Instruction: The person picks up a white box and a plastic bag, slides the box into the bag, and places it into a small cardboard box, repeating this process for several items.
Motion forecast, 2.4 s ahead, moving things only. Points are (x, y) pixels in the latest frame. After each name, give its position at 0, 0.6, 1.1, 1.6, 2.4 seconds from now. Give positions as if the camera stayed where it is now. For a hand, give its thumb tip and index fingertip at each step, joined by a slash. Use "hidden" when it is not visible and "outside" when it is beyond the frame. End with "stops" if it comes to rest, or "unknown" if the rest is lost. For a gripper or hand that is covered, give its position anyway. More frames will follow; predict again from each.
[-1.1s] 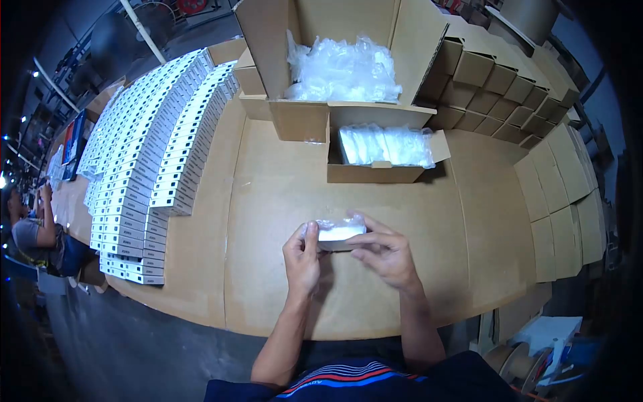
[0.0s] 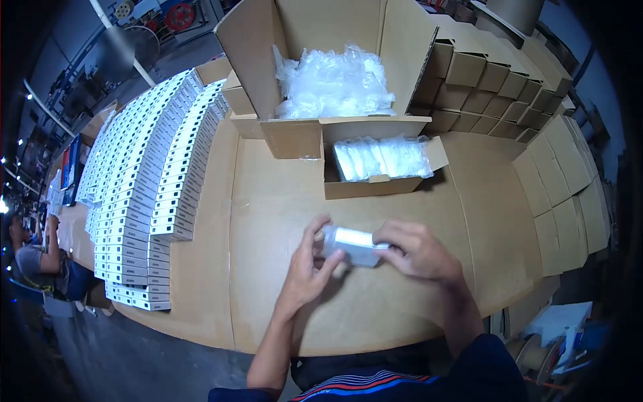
white box in clear plastic bag: (352, 246) (337, 154) (338, 163) (356, 161) (356, 161)
white box with printed logo: (171, 235) (171, 235) (171, 235) (171, 235) (186, 250)
left hand: (336, 248)/(333, 223) (328, 213)/(315, 174) (325, 214)/(321, 176) (196, 251)/(176, 232) (189, 270)/(178, 259)
right hand: (379, 252)/(377, 239) (336, 172)/(340, 158) (333, 194)/(332, 168) (275, 215)/(263, 170) (201, 249)/(170, 218)

